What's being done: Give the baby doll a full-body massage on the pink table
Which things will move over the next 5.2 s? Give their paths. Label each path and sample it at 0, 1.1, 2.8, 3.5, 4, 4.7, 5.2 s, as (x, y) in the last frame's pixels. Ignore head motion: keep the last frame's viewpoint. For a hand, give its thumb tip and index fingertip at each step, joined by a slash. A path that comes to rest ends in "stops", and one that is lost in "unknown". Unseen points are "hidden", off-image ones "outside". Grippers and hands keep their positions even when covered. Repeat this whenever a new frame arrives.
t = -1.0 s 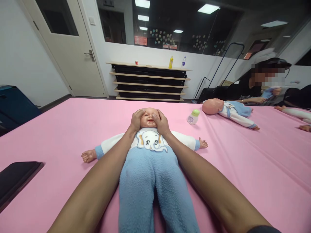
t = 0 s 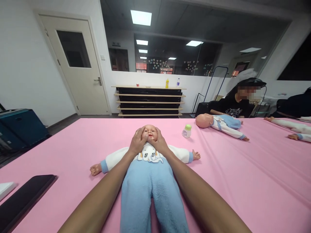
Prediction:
right hand: (148, 138)/(156, 127) (150, 139)/(157, 127) (156, 133)/(156, 127) (155, 132)/(155, 127) (152, 137)/(156, 127) (155, 134)/(156, 128) (150, 139)/(156, 127)

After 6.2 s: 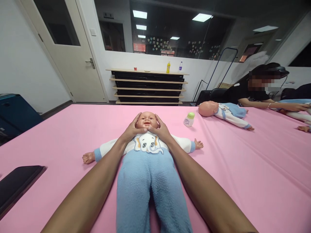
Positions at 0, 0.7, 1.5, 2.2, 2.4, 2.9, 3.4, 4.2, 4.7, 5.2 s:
left hand: (146, 129)/(141, 113) (144, 127)/(141, 113) (143, 123)/(141, 114) (146, 127)/(141, 114) (145, 126)/(141, 113) (146, 127)/(141, 114) (146, 127)/(141, 113) (143, 122)/(141, 114) (146, 127)/(141, 114) (145, 126)/(142, 114)

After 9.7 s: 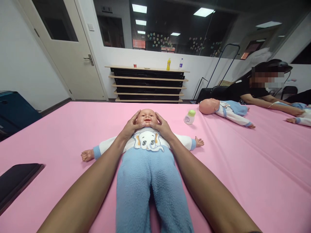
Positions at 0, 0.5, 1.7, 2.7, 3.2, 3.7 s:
right hand: (151, 124)/(156, 112) (150, 125)/(157, 112) (149, 126)/(157, 112) (152, 122)/(156, 112) (151, 122)/(156, 112) (155, 118)/(156, 112)

